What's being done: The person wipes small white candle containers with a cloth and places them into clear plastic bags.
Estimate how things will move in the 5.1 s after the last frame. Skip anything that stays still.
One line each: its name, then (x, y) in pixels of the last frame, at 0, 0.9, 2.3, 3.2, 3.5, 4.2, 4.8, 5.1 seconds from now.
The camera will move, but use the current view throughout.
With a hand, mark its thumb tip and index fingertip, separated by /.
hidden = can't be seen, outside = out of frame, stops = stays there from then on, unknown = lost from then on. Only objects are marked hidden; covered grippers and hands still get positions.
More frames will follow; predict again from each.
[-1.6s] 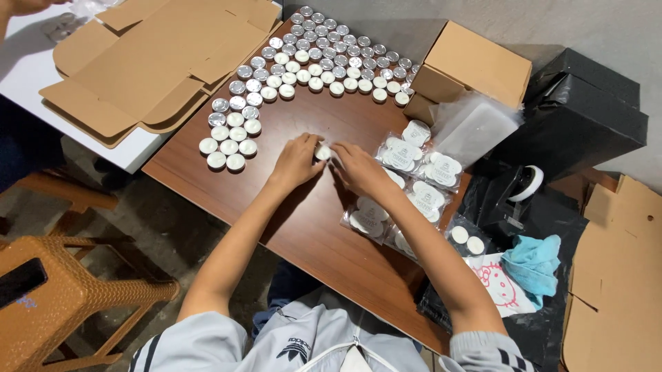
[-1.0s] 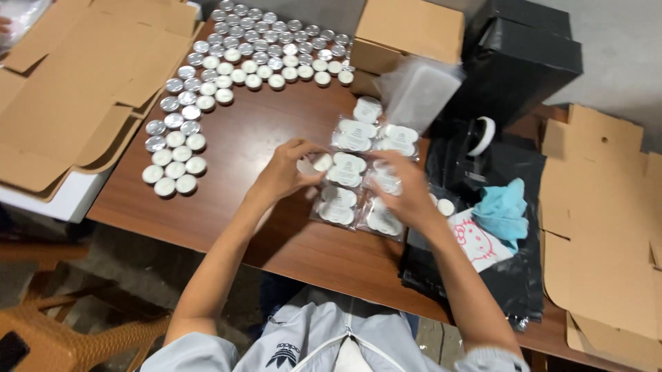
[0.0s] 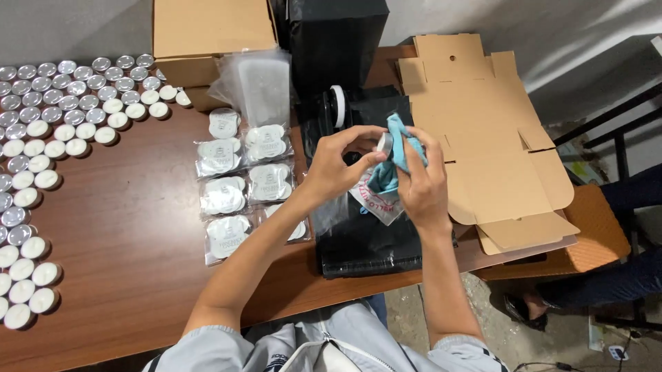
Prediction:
light blue cloth with white Hello Kitty piece: (394, 160) (384, 170) (377, 168) (379, 176) (378, 180) (376, 190) (372, 181) (374, 184)
left hand: (388, 156)/(384, 129) (382, 149)/(386, 128) (379, 155)/(380, 130) (379, 166)/(387, 139) (381, 163)/(385, 135) (374, 147)/(371, 122) (377, 157)/(380, 132) (375, 148)/(384, 138)
right hand: (396, 155)/(398, 134) (403, 132)/(392, 156) (387, 150)/(378, 147) (385, 154)/(373, 149) (389, 144)/(382, 138) (373, 163)/(382, 149) (378, 151)/(376, 146) (383, 164)/(372, 172)

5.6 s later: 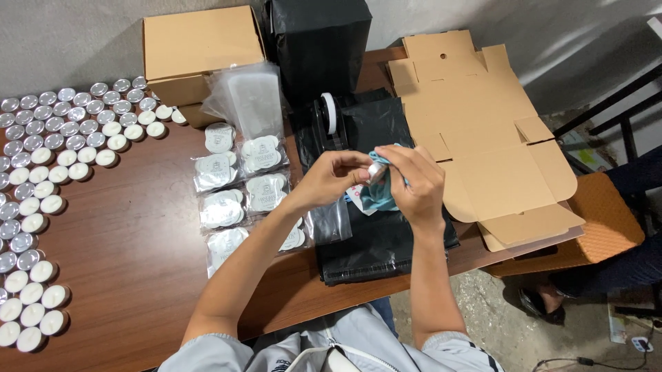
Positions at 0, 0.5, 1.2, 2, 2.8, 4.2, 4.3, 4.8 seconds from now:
white tealight candle in metal cup: (374, 169) (370, 155) (369, 158) (373, 156) (372, 164) (364, 152) (358, 145) (350, 147)
light blue cloth with white Hello Kitty piece: (379, 186) (376, 181) (369, 188) (367, 198) (370, 191) (405, 155) (399, 151) (406, 132)
left hand: (374, 174)/(378, 162) (376, 166)/(385, 143) (377, 164)/(385, 150) (374, 163)/(375, 142) (374, 173)/(376, 151) (361, 158)/(367, 137) (354, 153)/(361, 133) (346, 155)/(356, 134)
right hand: (390, 152)/(374, 152) (383, 163)/(370, 163) (374, 175)/(366, 165) (385, 160)/(379, 144) (382, 156)/(381, 149) (419, 111)/(418, 109) (401, 143)/(413, 125) (413, 153)/(406, 151)

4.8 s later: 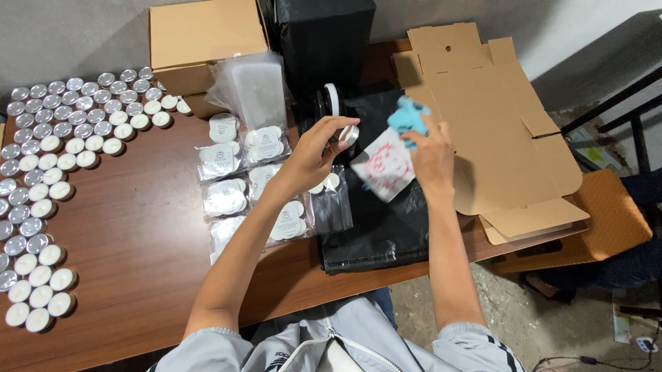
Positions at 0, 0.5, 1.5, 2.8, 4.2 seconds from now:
white tealight candle in metal cup: (350, 134) (338, 183) (334, 246) (332, 225) (324, 214)
left hand: (346, 143)/(356, 121) (336, 195)/(344, 164) (314, 234)/(310, 218) (329, 222)/(327, 220) (322, 225)/(310, 205)
right hand: (414, 143)/(408, 141) (343, 199)/(346, 169) (339, 242)/(341, 228) (335, 225)/(349, 212) (342, 220)/(344, 222)

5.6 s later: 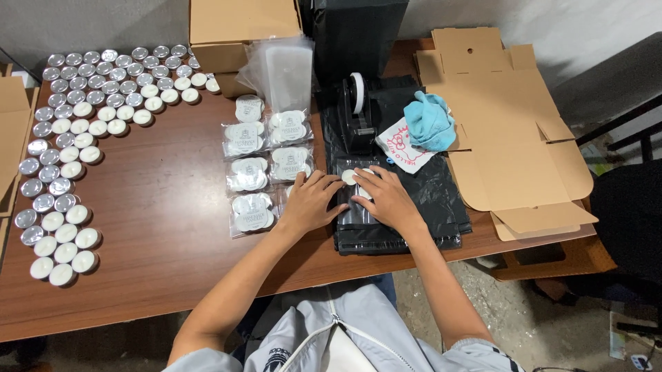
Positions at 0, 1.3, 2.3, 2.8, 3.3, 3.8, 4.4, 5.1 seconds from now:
white tealight candle in metal cup: (143, 118) (143, 118) (155, 137) (192, 126) (339, 105) (435, 110) (430, 111) (426, 110)
light blue cloth with white Hello Kitty piece: (428, 122) (428, 122) (428, 122) (428, 122) (428, 115) (446, 119) (435, 133) (424, 129)
left hand: (344, 204)/(342, 185) (347, 212)/(341, 206) (174, 141)/(152, 127) (213, 138)/(185, 99) (348, 122)/(345, 86) (437, 128)/(433, 102) (432, 129)/(432, 101) (427, 131)/(426, 107)
right hand: (354, 199)/(352, 179) (347, 201)/(346, 174) (318, 191)/(308, 174) (397, 146)/(410, 125) (408, 134)/(441, 117) (449, 125)/(452, 102) (424, 147)/(428, 125) (432, 119)/(430, 104)

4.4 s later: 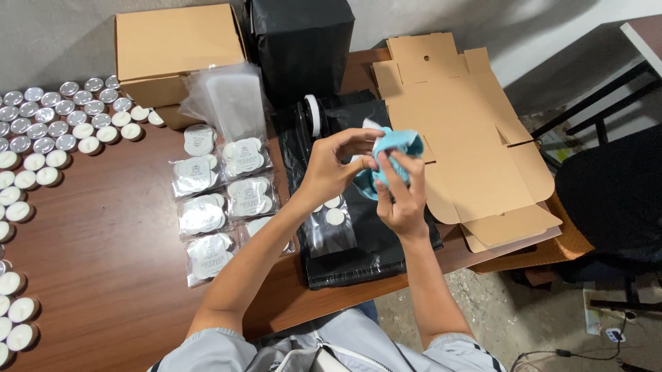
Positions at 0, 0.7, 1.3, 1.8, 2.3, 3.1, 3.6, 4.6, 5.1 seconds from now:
white tealight candle in metal cup: (376, 150) (373, 151) (368, 146) (364, 143) (362, 143) (368, 153) (375, 160) (370, 158) (369, 148)
light blue cloth with white Hello Kitty piece: (391, 160) (378, 161) (384, 154) (378, 152) (362, 172) (369, 175) (362, 194) (363, 184) (361, 196)
left hand: (384, 162)/(382, 131) (380, 163)/(378, 136) (375, 157)/(384, 140) (370, 153)/(365, 136) (367, 151)/(359, 132) (371, 155)/(377, 132) (380, 167)/(379, 143) (374, 168)/(371, 144) (373, 157)/(369, 132)
right hand: (380, 179)/(381, 156) (382, 155)/(378, 139) (384, 182)/(366, 184) (369, 166)/(369, 154) (374, 148)/(369, 124) (370, 180)/(369, 164) (386, 169)/(382, 150) (385, 157)/(378, 141) (383, 166)/(378, 151)

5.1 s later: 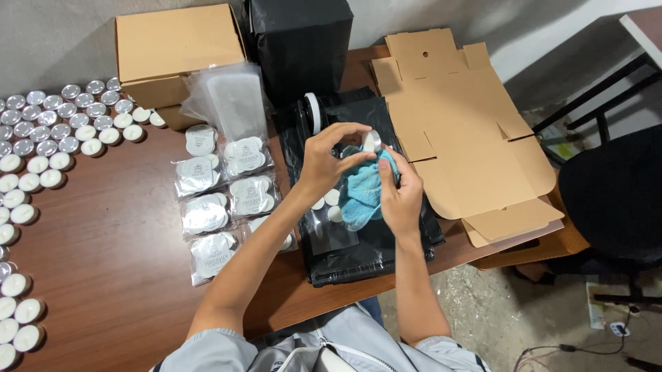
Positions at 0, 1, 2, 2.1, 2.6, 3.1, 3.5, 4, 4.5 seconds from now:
light blue cloth with white Hello Kitty piece: (364, 191) (367, 181) (362, 177) stops
left hand: (375, 152)/(371, 127) (376, 164)/(374, 138) (375, 153)/(363, 132) (373, 152)/(360, 136) (372, 150)/(365, 124) (372, 155)/(364, 120) (368, 153)/(367, 127) stops
right hand: (385, 161)/(380, 146) (384, 141)/(373, 134) (367, 157)/(368, 143) (357, 162)/(367, 141) (370, 147)/(377, 132) (371, 155)/(379, 140) (372, 152)/(379, 134) stops

